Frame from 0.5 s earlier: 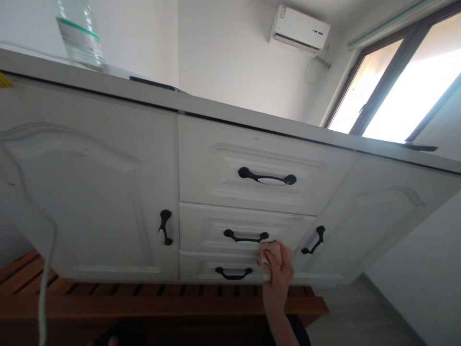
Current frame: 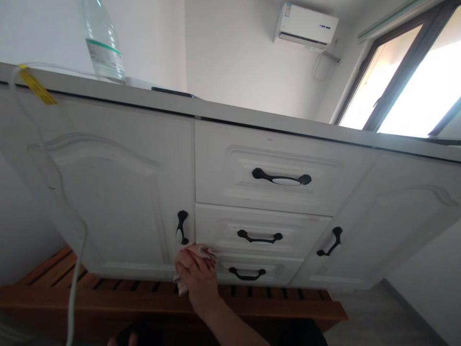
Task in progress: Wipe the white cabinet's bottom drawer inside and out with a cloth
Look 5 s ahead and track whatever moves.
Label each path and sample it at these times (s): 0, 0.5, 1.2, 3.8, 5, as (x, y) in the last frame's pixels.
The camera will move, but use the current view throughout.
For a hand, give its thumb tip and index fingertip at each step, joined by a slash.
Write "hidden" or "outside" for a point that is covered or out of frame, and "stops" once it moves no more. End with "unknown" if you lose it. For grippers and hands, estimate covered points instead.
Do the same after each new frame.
pink cloth: (194, 261) (240, 271) (239, 275) (204, 262) (240, 257)
white drawer with black handle: (247, 271) (247, 271) (252, 278) (244, 331) (244, 331)
right hand: (182, 273)/(177, 262) (233, 277)/(225, 265) (244, 281)/(244, 276) (203, 280)/(200, 268) (237, 243)/(236, 239)

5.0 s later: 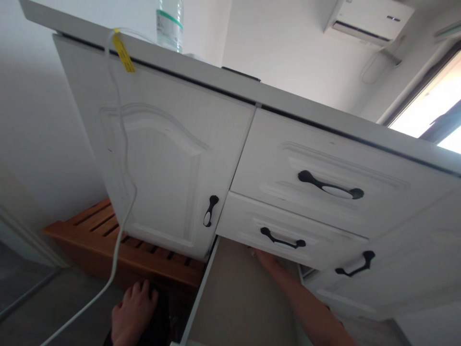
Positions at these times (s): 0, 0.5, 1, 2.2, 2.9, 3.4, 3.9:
pink cloth: (252, 252) (282, 269) outside (222, 245) (204, 310) (232, 259) (228, 270)
right hand: (251, 238)/(250, 233) (288, 269)/(282, 256) outside (221, 240)/(221, 235) (208, 325)/(205, 316) (235, 268)/(232, 266) (232, 280)/(227, 272)

